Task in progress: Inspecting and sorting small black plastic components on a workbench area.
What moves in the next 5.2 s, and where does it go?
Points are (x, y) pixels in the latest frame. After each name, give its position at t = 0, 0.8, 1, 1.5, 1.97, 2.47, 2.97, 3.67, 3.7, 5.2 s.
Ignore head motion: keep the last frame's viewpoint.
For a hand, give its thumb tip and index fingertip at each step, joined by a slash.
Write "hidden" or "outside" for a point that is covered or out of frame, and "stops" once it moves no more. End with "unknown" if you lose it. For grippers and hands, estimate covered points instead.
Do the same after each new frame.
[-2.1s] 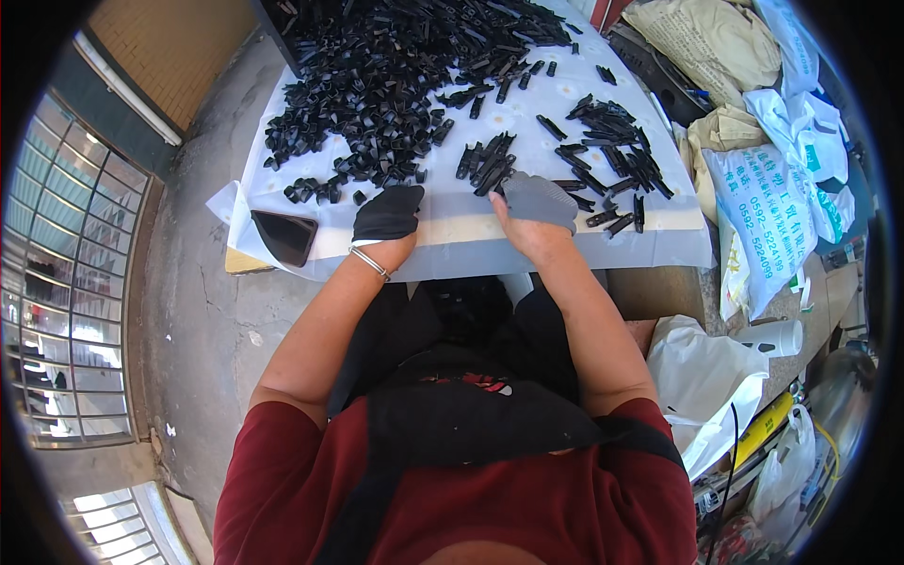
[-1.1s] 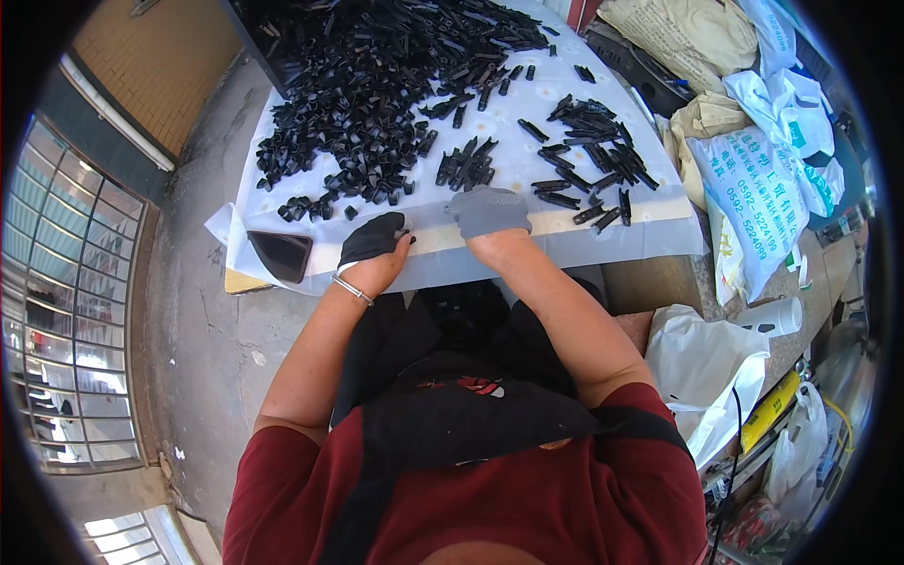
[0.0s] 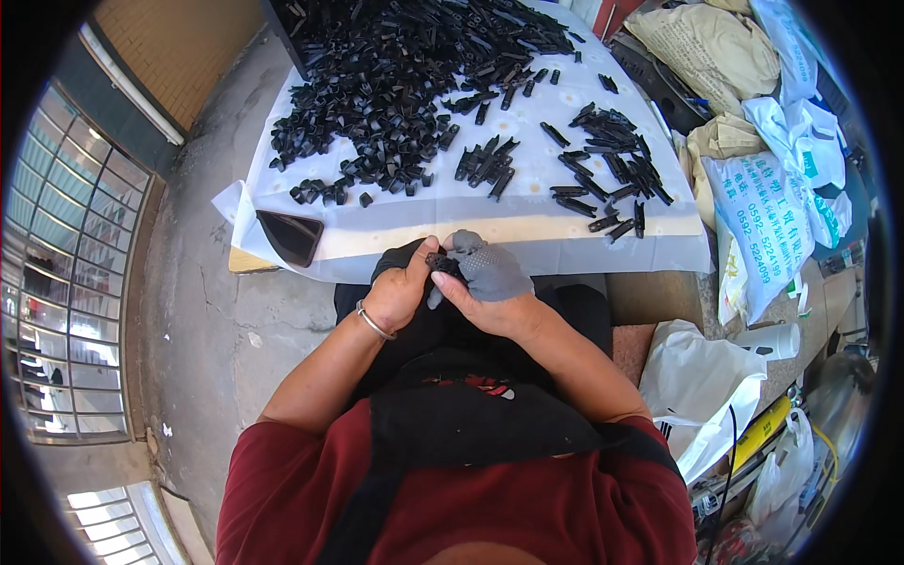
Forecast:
long black plastic piece: hidden (501, 179) (501, 179) (501, 179) (501, 179) (498, 203) (496, 197) (486, 215) (486, 215) (457, 240)
left hand: (430, 252)/(434, 249) (431, 244)/(435, 257) (430, 248)/(433, 258) (444, 275)/(432, 277) (416, 196)/(420, 179) (418, 209)/(424, 198) (429, 212)/(423, 203) (428, 205)/(423, 186) (429, 205)/(424, 186) (437, 236)/(439, 220)
right hand: (440, 274)/(447, 249) (458, 276)/(459, 255) (453, 284)/(455, 260) (451, 299)/(455, 278) (490, 203)/(501, 195) (497, 218)/(509, 203) (505, 216)/(508, 207) (488, 230)/(493, 217) (488, 230)/(493, 217) (460, 267)/(460, 249)

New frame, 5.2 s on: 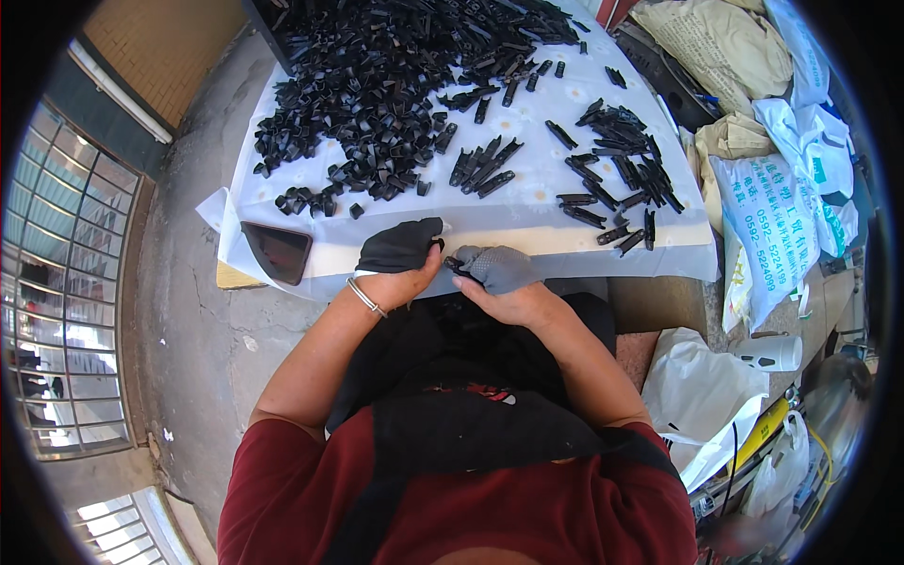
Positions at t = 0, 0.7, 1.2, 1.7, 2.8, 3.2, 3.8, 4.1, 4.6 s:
long black plastic piece: (456, 266) (452, 295) (451, 277) (450, 283) hidden hidden hidden hidden hidden
small black plastic clip: (438, 243) (441, 295) (438, 272) (437, 274) hidden hidden hidden hidden hidden
long black plastic piece: (496, 184) (496, 184) (496, 184) (496, 184) (479, 207) (472, 216) (448, 269) (448, 281) (443, 306)
small black plastic clip: hidden hidden hidden hidden hidden (402, 208) (433, 263) (436, 274) (431, 299)
left hand: (434, 247)/(435, 229) (448, 292)/(454, 257) (433, 276)/(430, 256) (427, 255)/(439, 269) (416, 216)/(417, 195) (400, 212)/(397, 192) (428, 273)/(440, 258) (430, 288)/(449, 274) (431, 303)/(447, 282)
right hand: (459, 281)/(459, 260) (458, 302)/(452, 277) (446, 292)/(451, 276) (460, 295)/(464, 272) (489, 225)/(495, 214) (486, 230)/(480, 203) (449, 279)/(451, 253) (446, 289)/(454, 268) (452, 317)/(453, 293)

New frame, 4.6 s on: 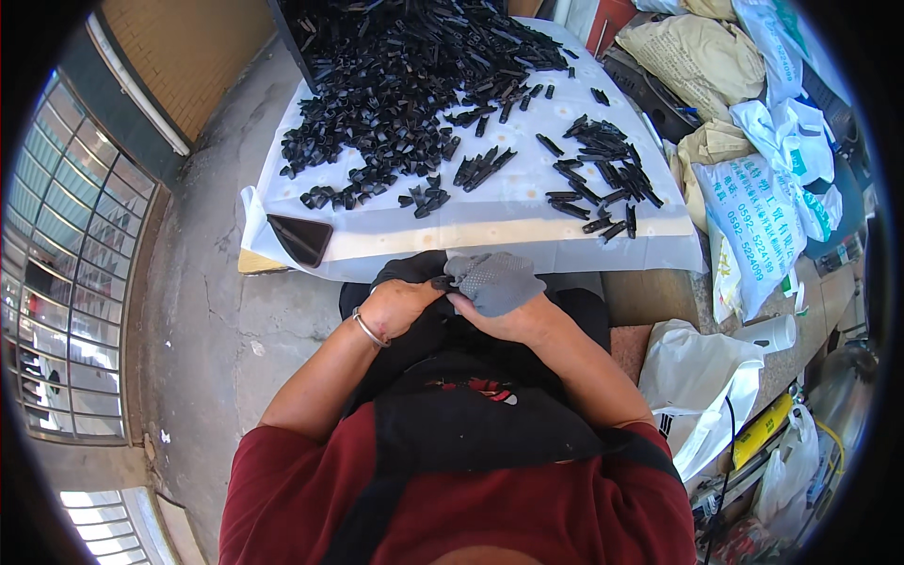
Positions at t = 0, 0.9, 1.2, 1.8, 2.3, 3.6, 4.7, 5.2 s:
long black plastic piece: (449, 285) (449, 284) (453, 280) (453, 280) (453, 279) (448, 266) hidden hidden
long black plastic piece: hidden hidden hidden (500, 161) (500, 161) (500, 161) (500, 161) (468, 203)
left hand: (438, 287)/(453, 271) (436, 289)/(444, 264) (438, 289)/(451, 267) (436, 291)/(449, 267) (443, 301)/(446, 277) (429, 245)/(436, 265) (428, 224)/(419, 204) (428, 231)/(414, 221)
right hand: (457, 295)/(458, 274) (453, 295)/(458, 272) (461, 291)/(466, 274) (457, 289)/(457, 275) (456, 288)/(455, 274) (457, 279)/(461, 267) (498, 201)/(498, 188) (486, 214)/(483, 212)

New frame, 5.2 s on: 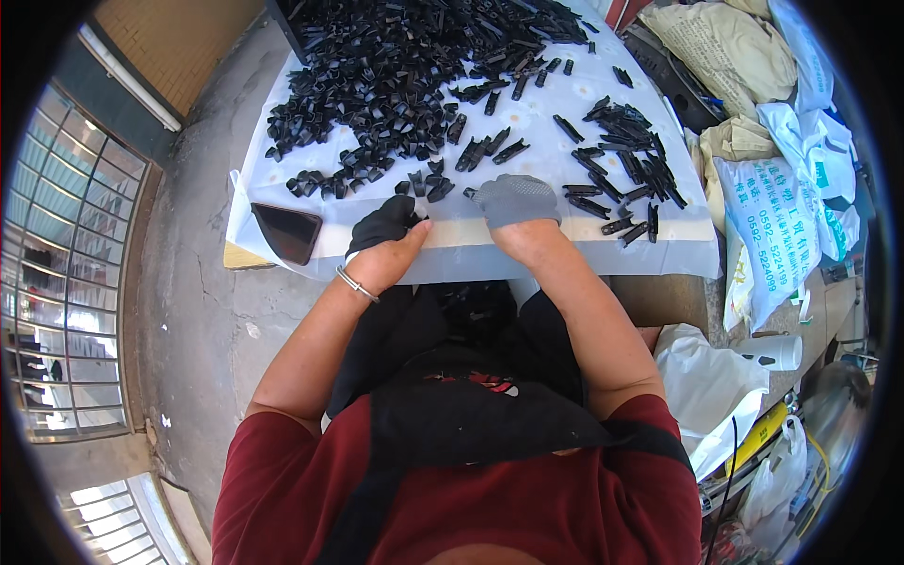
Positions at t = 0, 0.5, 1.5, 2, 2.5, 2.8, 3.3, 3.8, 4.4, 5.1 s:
long black plastic piece: (472, 194) (461, 253) (451, 280) (451, 280) (452, 302) hidden hidden hidden hidden hidden
small black plastic clip: (421, 216) (442, 256) (440, 271) (439, 268) hidden hidden hidden hidden hidden hidden
long black plastic piece: (510, 153) (510, 153) (510, 153) (510, 153) (510, 153) (510, 153) (500, 156) (467, 209) (455, 306) (448, 249)
small black plastic clip: hidden hidden hidden hidden hidden hidden hidden (421, 226) (438, 302) (436, 248)
left hand: (426, 223)/(411, 210) (445, 261)/(438, 248) (429, 252)/(438, 267) (430, 245)/(441, 257) (446, 260)/(448, 264) (449, 263)/(431, 267) (409, 204)/(406, 189) (412, 222)/(412, 206) (451, 303)/(468, 257) (430, 244)/(437, 254)
right hand: (492, 204)/(488, 200) (467, 265)/(471, 251) (449, 291)/(455, 270) (463, 293)/(468, 267) (456, 298)/(458, 273) (459, 304)/(463, 277) (518, 158)/(519, 149) (478, 225)/(483, 204) (455, 316)/(442, 288) (450, 272)/(455, 253)

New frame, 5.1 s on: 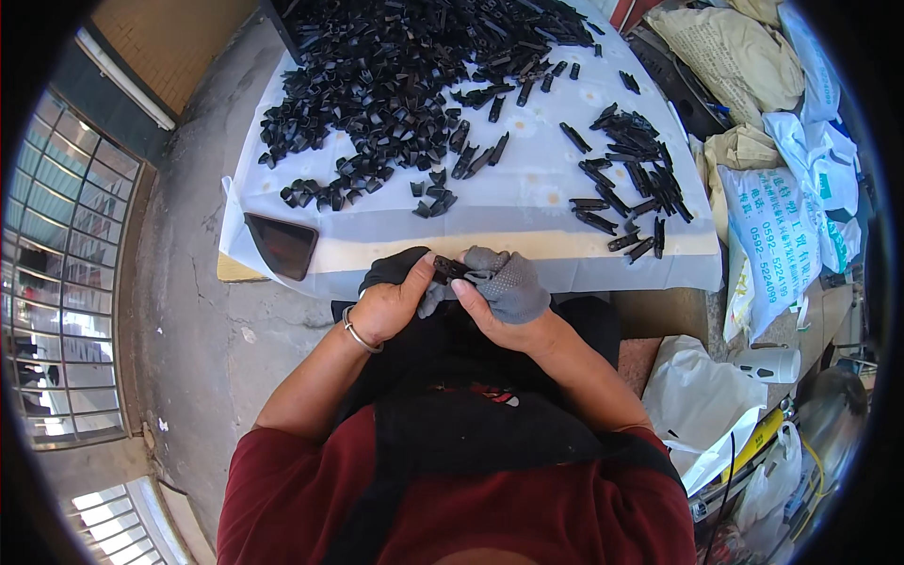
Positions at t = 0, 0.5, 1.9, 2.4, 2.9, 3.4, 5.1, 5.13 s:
long black plastic piece: (452, 268) (451, 279) (446, 269) (451, 268) (447, 287) (453, 293) hidden hidden
long black plastic piece: hidden hidden hidden (594, 221) (594, 221) (594, 221) (568, 202) (564, 200)
long black plastic piece: hidden hidden hidden (589, 204) (589, 204) (589, 204) (570, 193) (566, 192)
left hand: (432, 260)/(438, 267) (425, 250)/(435, 267) (423, 245)/(433, 261) (420, 238)/(429, 262) (428, 250)/(431, 273) (430, 257)/(435, 278) (406, 187)/(406, 168) (410, 187)/(411, 169)
right hand: (453, 290)/(458, 269) (449, 297)/(452, 270) (447, 291)/(450, 272) (457, 288)/(463, 266) (459, 305)/(465, 284) (464, 305)/(468, 284) (583, 219)/(584, 211) (578, 217)/(580, 209)

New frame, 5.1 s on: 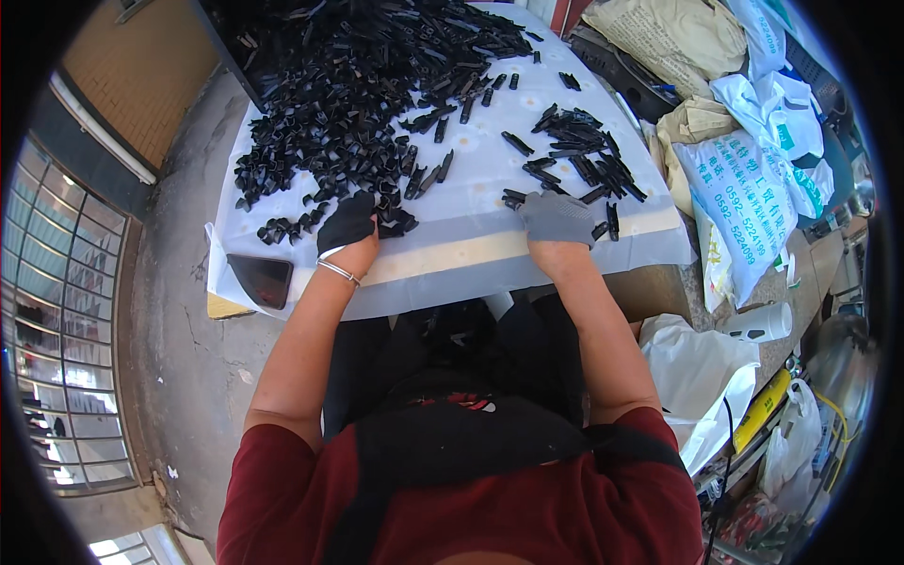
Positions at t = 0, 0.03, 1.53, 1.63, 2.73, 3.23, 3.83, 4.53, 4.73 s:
long black plastic piece: (514, 203) (510, 203) (433, 305) (421, 306) hidden hidden hidden hidden hidden
long black plastic piece: (516, 195) (511, 194) (505, 201) (505, 201) (505, 201) (505, 201) (505, 201) (474, 199) (465, 203)
left hand: (368, 216)/(366, 198) (371, 215)/(370, 199) (414, 305)/(423, 285) (410, 299)/(416, 282) (420, 326)/(410, 295) outside (399, 474)/(401, 468) (378, 252)/(379, 237) (370, 253)/(373, 234)
right hand: (537, 218)/(537, 211) (532, 217)/(532, 210) (423, 321)/(422, 297) (419, 318)/(420, 294) (453, 328)/(457, 315) (465, 368)/(460, 362) (490, 303)/(491, 290) (489, 227)/(482, 206) (481, 199)/(475, 176)

